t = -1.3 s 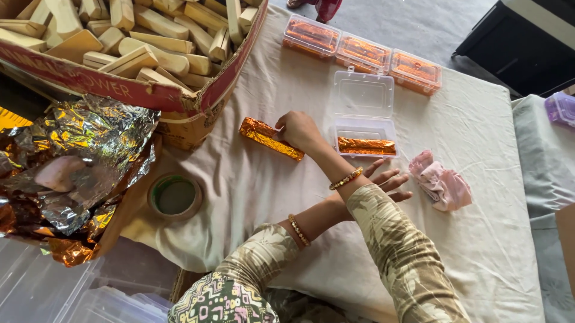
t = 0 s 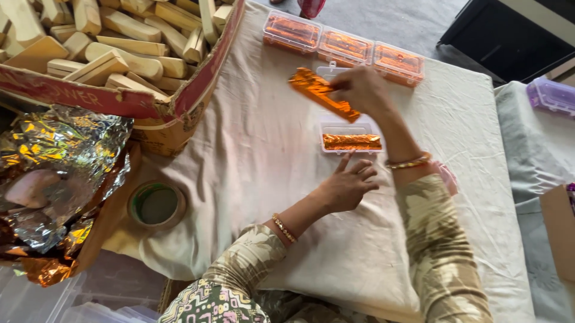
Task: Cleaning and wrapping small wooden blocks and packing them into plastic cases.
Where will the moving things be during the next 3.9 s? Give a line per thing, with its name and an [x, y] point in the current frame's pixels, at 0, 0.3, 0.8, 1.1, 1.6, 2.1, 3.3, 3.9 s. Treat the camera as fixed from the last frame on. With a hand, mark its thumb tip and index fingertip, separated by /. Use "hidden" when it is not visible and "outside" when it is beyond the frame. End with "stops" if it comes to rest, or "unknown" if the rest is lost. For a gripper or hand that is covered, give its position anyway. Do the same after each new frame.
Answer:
orange foil-wrapped block: [323, 94] [345, 113] [343, 126] stops
left hand: [363, 190]/[375, 188] [338, 155]/[349, 147] [318, 133]/[319, 122] [319, 133]/[320, 122] [321, 135]/[322, 123] [321, 141]/[320, 122] [326, 146]/[320, 124] [318, 147]/[317, 121]
right hand: [333, 98]/[332, 85] [358, 114]/[354, 103] [349, 128]/[344, 117] [349, 129]/[341, 119] [347, 126]/[340, 121] [350, 115]/[356, 95] [359, 159]/[367, 144] [373, 147]/[382, 133]

